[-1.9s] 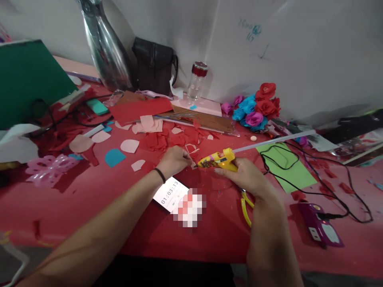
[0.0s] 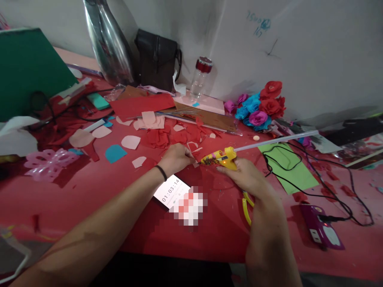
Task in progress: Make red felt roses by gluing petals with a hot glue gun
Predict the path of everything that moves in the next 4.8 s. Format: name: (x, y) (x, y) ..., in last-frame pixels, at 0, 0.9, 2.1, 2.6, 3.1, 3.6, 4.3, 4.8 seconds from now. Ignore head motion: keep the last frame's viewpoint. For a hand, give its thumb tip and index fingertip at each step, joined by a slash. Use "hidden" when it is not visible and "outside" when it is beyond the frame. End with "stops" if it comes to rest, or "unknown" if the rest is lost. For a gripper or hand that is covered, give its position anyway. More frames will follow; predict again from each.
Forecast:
yellow hot glue gun: (223, 158) (222, 162) (245, 155) stops
small pink petal: (196, 164) (196, 164) (202, 169) (220, 146) (219, 144) (218, 145) (215, 146) (214, 146)
thin flower stem with pink tip: hidden hidden (200, 162) (203, 141) (211, 150) (209, 147) (208, 150) (209, 151)
left hand: (195, 161)/(195, 163) (196, 161)/(197, 164) (197, 165)/(200, 169) (201, 145)/(204, 151) (210, 152)/(209, 157) (211, 153)/(205, 156) (210, 154)/(208, 155) (210, 154)/(208, 151)
right hand: (217, 167)/(218, 169) (218, 172)/(216, 169) (203, 170)/(201, 170) (222, 146)/(218, 146) (222, 145)/(218, 145) (221, 145)/(217, 146) stops

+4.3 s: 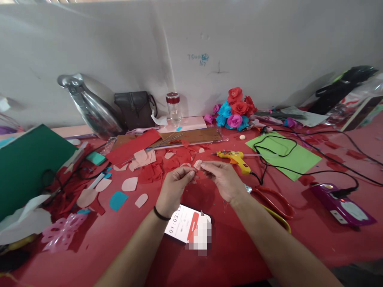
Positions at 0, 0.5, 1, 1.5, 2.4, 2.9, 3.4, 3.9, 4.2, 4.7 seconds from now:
small pink petal: (198, 164) (198, 165) (197, 165) (189, 158) (190, 161) (190, 165) (190, 165) (189, 165) (188, 166) (186, 167)
thin flower stem with pink tip: (195, 170) (196, 170) (196, 170) (191, 167) (190, 171) (190, 174) stops
left hand: (197, 173)/(197, 174) (197, 173)/(196, 169) (197, 171)/(197, 168) (190, 167)/(187, 164) (188, 168)/(188, 168) (188, 170)/(189, 172) (189, 170)/(189, 172) stops
right hand: (200, 164)/(199, 165) (200, 164)/(199, 166) (200, 165)/(198, 167) (194, 173)/(193, 170) (189, 178)/(186, 180) (188, 181)/(185, 184) (189, 182)/(186, 185) (189, 183)/(189, 188) (190, 183)/(191, 188) (187, 185)/(190, 188)

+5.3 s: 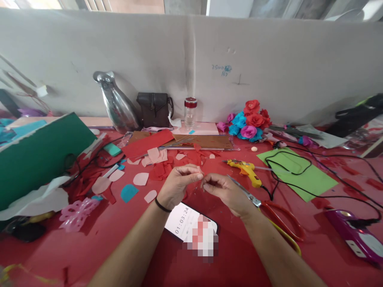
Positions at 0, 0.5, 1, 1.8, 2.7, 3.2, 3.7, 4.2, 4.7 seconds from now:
left hand: (204, 177)/(200, 177) (204, 174)/(198, 174) (207, 179)/(195, 164) (204, 174)/(203, 173) (206, 178)/(201, 174) (207, 178)/(206, 168) (204, 175)/(202, 175) (209, 182)/(205, 168) (208, 180)/(207, 173)

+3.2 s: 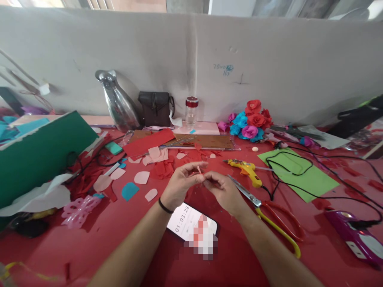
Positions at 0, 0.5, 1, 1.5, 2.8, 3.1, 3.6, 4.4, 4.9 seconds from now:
small pink petal: (199, 170) (200, 170) (199, 170) (202, 168) (201, 166) (199, 164) (204, 171) (205, 165) (192, 163)
left hand: (208, 177)/(206, 167) (204, 174)/(203, 174) (209, 181)/(205, 167) (209, 179)/(207, 173) (208, 174)/(205, 171) (205, 172)/(205, 171) (210, 180)/(204, 179) (204, 173)/(205, 172) (200, 169)/(196, 171)
right hand: (202, 181)/(200, 184) (203, 181)/(200, 184) (200, 182)/(198, 184) (202, 180)/(199, 182) (204, 178)/(202, 180) (203, 179)/(200, 181) (203, 179)/(201, 184) (207, 175)/(200, 175) (203, 180)/(198, 181)

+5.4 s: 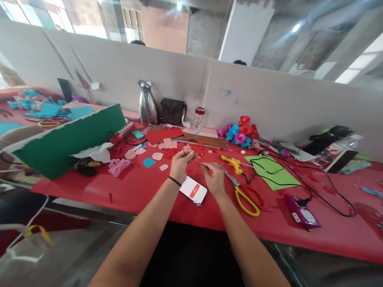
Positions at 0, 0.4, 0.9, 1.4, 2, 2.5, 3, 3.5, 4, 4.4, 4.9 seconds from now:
smartphone showing a timer: (193, 190) (193, 190) (193, 190) (187, 186) (199, 185) (223, 196) stops
small pink petal: (188, 147) (184, 156) (179, 168) hidden hidden (178, 158) stops
thin flower stem with pink tip: (193, 155) (197, 192) (181, 182) (163, 179) (163, 175) (178, 166) stops
left hand: (197, 151)/(193, 154) (199, 193)/(195, 186) (187, 189)/(185, 181) (164, 172)/(161, 169) (164, 176)/(163, 171) (181, 174)/(180, 170) (180, 172)/(178, 168) stops
right hand: (203, 165)/(199, 165) (197, 200)/(192, 198) (185, 197)/(180, 194) (171, 192)/(180, 175) (195, 195)/(210, 175) (203, 187)/(210, 177) (178, 175)/(178, 178) (176, 177)/(176, 179) (177, 176)/(177, 180) (177, 176)/(176, 179) (176, 179)/(175, 178)

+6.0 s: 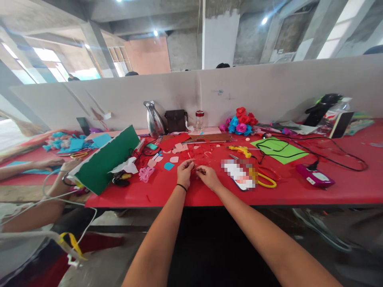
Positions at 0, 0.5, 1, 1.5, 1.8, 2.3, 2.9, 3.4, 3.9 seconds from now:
right hand: (196, 172)/(195, 172) (196, 170)/(194, 170) (197, 165)/(194, 164) (193, 166)/(190, 166) (193, 167)/(190, 166) (193, 167)/(190, 168) (192, 169)/(190, 170) (193, 170)/(190, 171) (198, 159)/(194, 161)

